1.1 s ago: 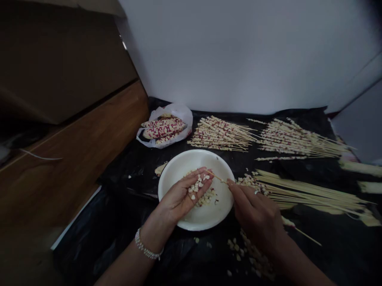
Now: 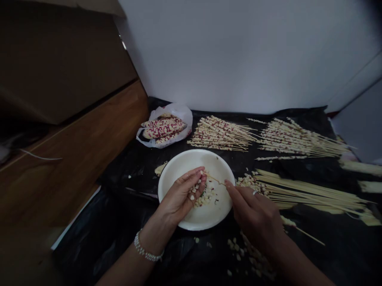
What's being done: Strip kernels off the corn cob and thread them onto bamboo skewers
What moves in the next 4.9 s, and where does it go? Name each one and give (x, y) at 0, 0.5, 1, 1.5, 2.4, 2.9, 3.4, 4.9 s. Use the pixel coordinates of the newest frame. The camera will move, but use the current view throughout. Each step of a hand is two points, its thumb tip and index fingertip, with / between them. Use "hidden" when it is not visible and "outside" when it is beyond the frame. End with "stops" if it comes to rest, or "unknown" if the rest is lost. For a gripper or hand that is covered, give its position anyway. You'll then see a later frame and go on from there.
handful of corn kernels: (195, 189) (195, 189) (196, 191) (200, 202) (193, 191) stops
left hand: (201, 174)/(202, 169) (201, 173)/(202, 170) (202, 175)/(202, 172) (213, 183)/(214, 182) (201, 177)/(199, 170) stops

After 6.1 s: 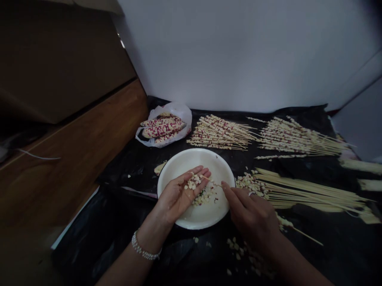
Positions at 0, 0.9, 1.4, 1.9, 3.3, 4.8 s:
handful of corn kernels: (193, 183) (195, 187) (195, 189) (196, 191) (197, 186) (195, 188)
left hand: (195, 176)/(200, 165) (200, 175)/(208, 171) (200, 175)/(203, 170) (204, 179)/(204, 172) (202, 177)/(203, 170) (199, 175)/(199, 172)

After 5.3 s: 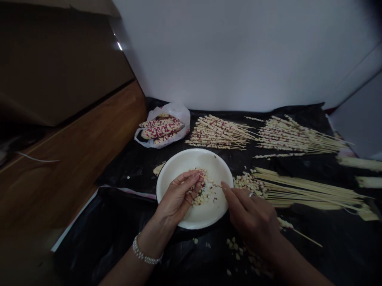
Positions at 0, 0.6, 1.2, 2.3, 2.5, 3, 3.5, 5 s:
left hand: (199, 176)/(197, 172) (206, 181)/(205, 179) (201, 181)/(202, 170) (198, 176)/(199, 170) (194, 174)/(199, 167) (196, 180)/(199, 167) (189, 173)/(199, 167) (196, 175)/(196, 170)

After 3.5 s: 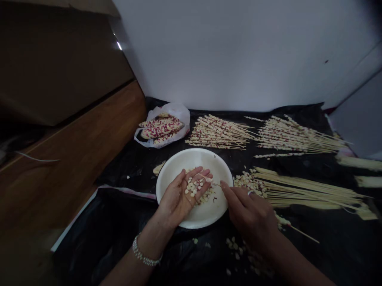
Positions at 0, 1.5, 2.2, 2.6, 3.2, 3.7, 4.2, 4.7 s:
bamboo skewer threaded with corn kernels: (218, 184) (217, 184) (217, 185) (216, 186) (232, 185) (232, 185) (229, 188) (236, 181)
handful of corn kernels: (195, 185) (193, 188) (192, 191) (193, 191) (177, 181) (172, 176) (192, 186) (182, 182)
left hand: (189, 172)/(199, 167) (196, 175)/(196, 170) (197, 176)/(197, 171) (200, 176)/(201, 172) (182, 166)/(182, 161) (174, 163)/(174, 158) (199, 172)/(200, 169) (186, 165)/(188, 162)
right hand: (232, 195)/(222, 184) (233, 196)/(222, 184) (234, 197)/(222, 185) (232, 197)/(221, 186) (231, 192)/(235, 173) (243, 192)/(246, 204) (233, 194)/(233, 204) (240, 187)/(238, 177)

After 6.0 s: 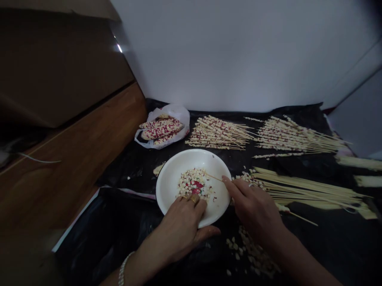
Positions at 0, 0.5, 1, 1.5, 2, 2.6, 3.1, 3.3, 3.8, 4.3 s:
handful of corn kernels: hidden (203, 196) (190, 185) (193, 187) (192, 187) (192, 187) (191, 187) (192, 187) (201, 194) (191, 187)
left hand: (220, 232)/(209, 215) (212, 198)/(206, 211) (191, 172)/(199, 167) (197, 176)/(200, 168) (198, 175)/(197, 167) (196, 174)/(198, 168) (196, 174)/(197, 168) (197, 174)/(198, 169) (206, 177)/(210, 175) (200, 181)/(201, 168)

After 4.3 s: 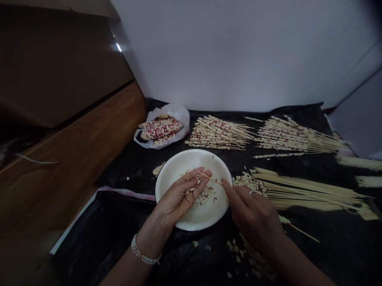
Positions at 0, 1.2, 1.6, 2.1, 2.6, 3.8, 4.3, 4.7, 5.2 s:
left hand: (200, 182)/(201, 168) (197, 175)/(199, 169) (197, 175)/(198, 170) (204, 180)/(207, 177) (198, 179)/(205, 172) (199, 179)/(200, 167) (197, 177)/(196, 168) (199, 178)/(196, 169) (196, 174)/(199, 170)

